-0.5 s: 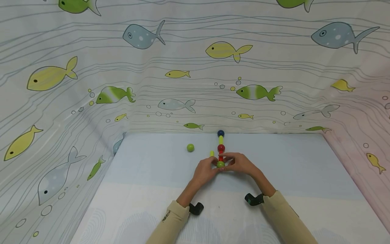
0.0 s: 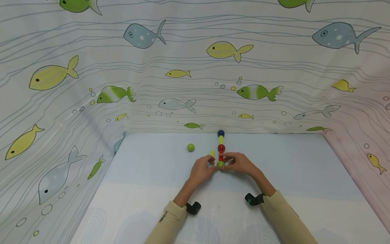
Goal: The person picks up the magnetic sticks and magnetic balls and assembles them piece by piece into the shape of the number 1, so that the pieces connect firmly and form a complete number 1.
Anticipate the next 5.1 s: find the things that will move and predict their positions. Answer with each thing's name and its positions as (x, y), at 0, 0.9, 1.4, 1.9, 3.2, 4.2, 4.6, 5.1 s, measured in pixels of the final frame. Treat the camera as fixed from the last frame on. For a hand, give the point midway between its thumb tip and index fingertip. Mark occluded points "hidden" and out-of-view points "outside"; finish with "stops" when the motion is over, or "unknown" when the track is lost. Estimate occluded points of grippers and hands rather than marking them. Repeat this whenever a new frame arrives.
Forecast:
yellow-green magnetic stick: (213, 155) (212, 155) (212, 155) (212, 155) (213, 168) (218, 175) stops
left hand: (213, 164) (210, 159) (208, 158) (207, 158) (207, 172) (212, 178) (212, 178) (215, 177)

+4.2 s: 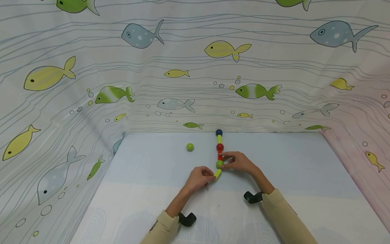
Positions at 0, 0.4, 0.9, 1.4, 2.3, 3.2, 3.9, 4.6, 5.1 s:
left hand: (211, 178) (211, 177) (214, 177) (214, 176) (196, 161) (186, 147) (187, 146) (190, 145) (191, 145)

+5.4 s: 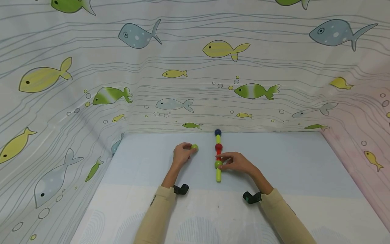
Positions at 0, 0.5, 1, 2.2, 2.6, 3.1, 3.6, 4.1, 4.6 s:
green magnetic ball: (194, 148) (198, 152) (204, 160) (214, 185) (216, 185) stops
left hand: (190, 148) (194, 153) (200, 161) (210, 185) (210, 185) (212, 185) stops

